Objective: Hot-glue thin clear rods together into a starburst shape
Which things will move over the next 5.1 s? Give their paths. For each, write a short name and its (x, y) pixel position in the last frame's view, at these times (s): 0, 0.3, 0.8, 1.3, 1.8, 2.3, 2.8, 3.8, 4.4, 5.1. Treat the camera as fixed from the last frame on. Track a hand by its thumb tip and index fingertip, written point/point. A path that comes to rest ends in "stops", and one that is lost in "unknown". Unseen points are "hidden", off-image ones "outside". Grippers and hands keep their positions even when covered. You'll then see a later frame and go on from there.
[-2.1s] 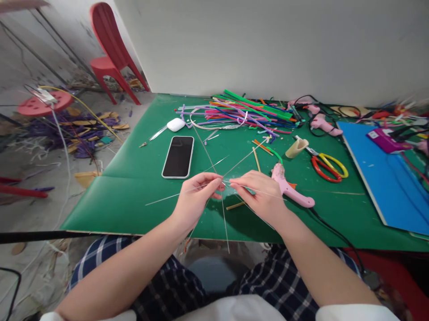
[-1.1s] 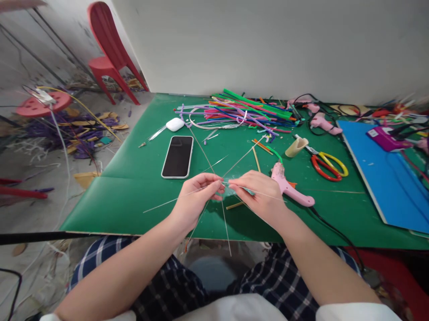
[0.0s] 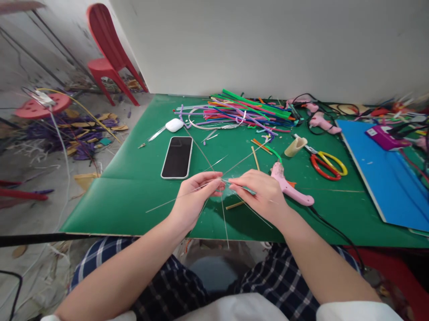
clear rod starburst: (223, 180) (223, 180) (223, 182) (225, 183) (230, 184) (230, 185) (228, 186) (220, 199) (246, 164) (243, 165)
left hand: (222, 179)/(222, 175) (221, 180)/(220, 179) (222, 181)/(221, 180) (225, 184)/(224, 184) (229, 189)/(230, 185) (230, 188)/(230, 187) (229, 188)/(228, 187) (208, 210)/(214, 206) (193, 171)/(184, 170) (200, 171)/(201, 174)
right hand: (232, 188)/(228, 184) (232, 188)/(228, 185) (230, 189)/(226, 188) (233, 186)/(229, 184) (237, 184)/(232, 184) (237, 185)/(232, 185) (236, 187)/(231, 187) (243, 207)/(236, 204) (251, 171)/(249, 171) (248, 171)/(246, 171)

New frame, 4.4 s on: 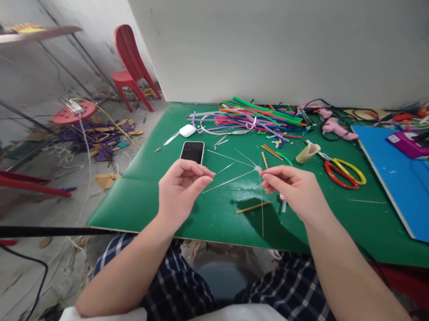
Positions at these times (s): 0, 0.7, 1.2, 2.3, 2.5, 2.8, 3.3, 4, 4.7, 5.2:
clear rod starburst: (258, 169) (256, 170) (254, 172) (235, 194) (236, 198) (239, 203) (242, 201) (242, 195) (237, 198) (235, 199)
left hand: (210, 174)/(201, 174) (215, 175)/(216, 177) (223, 180)/(223, 173) (222, 190)/(234, 190) (222, 193)/(236, 193) (223, 196)/(238, 196) (223, 196)/(234, 195) (232, 199)/(235, 195) (231, 201)/(234, 200) (228, 200)/(234, 200)
right hand: (263, 176)/(261, 176) (260, 176)/(258, 176) (259, 178)/(256, 177) (267, 190)/(266, 194) (255, 200)/(254, 203) (246, 208)/(241, 209) (249, 204)/(247, 209) (253, 198)/(248, 201) (248, 203)/(243, 203) (262, 194)/(258, 192)

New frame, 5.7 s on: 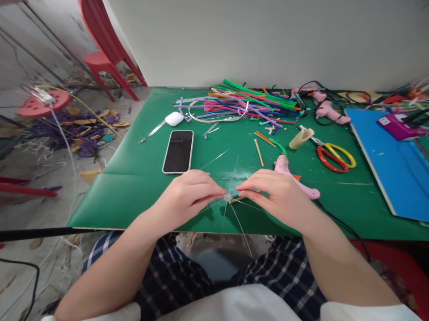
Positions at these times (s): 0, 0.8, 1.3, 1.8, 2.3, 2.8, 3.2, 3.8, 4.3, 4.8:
clear rod starburst: (229, 196) (230, 179) (226, 185) (196, 159) (224, 174) stops
left hand: (218, 197)/(228, 196) (205, 185)/(220, 173) (214, 192)/(226, 188) (196, 163)/(194, 157) (223, 176)/(222, 173) (226, 181)/(227, 177) (219, 179)/(225, 177) (220, 181)/(227, 179) (219, 181)/(227, 179) (216, 175)/(222, 174)
right hand: (242, 193)/(237, 192) (246, 182)/(242, 183) (240, 188)/(235, 189) (352, 141)/(343, 135) (227, 183)/(224, 170) (231, 177)/(228, 175) stops

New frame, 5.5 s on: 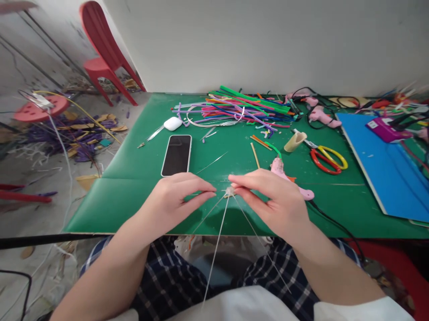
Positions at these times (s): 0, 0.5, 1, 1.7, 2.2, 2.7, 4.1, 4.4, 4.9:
clear rod starburst: (229, 192) (217, 183) (207, 178) (164, 160) (163, 156) (231, 157) (232, 162) stops
single thin clear rod: (214, 161) (214, 161) (214, 161) (209, 162) (242, 154) (292, 143) (276, 151) (274, 151) (268, 153)
left hand: (212, 196)/(217, 195) (206, 185)/(214, 183) (197, 178)/(203, 177) (155, 163)/(158, 158) (149, 160)/(152, 157) (224, 160)/(226, 158) (178, 150)/(178, 136) (179, 153)/(180, 139) (174, 151)/(176, 137)
right hand: (239, 188)/(225, 181) (253, 177)/(245, 172) (239, 188)/(237, 190) (221, 167)/(218, 165) (225, 156)/(225, 159) (287, 151)/(286, 144) (273, 155)/(271, 153) (272, 155)/(270, 153) (270, 154)/(269, 145)

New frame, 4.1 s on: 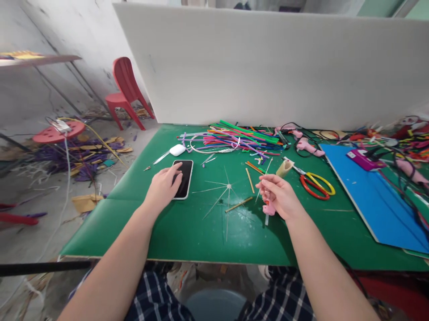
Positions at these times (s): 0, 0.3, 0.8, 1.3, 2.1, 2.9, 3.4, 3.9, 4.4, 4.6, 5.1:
clear rod starburst: (229, 185) (229, 185) (229, 185) (229, 185) (229, 185) (221, 190) (229, 208) (222, 215) stops
single thin clear rod: (264, 178) (263, 179) (259, 179) (247, 180) hidden (254, 190) stops
left hand: (182, 175)/(183, 163) (182, 177)/(184, 166) (178, 176)/(181, 164) (154, 167)/(156, 155) (178, 182)/(182, 180) (212, 201)/(216, 198) (213, 212)/(220, 207) (214, 216)/(221, 211) (215, 219)/(223, 212) stops
right hand: (263, 181)/(261, 179) (262, 181)/(260, 180) (260, 181)/(260, 173) (247, 183)/(247, 185) (233, 193)/(232, 196) (226, 212)/(221, 206) (247, 211)/(240, 207) (237, 215)/(233, 218) (235, 219)/(231, 221) stops

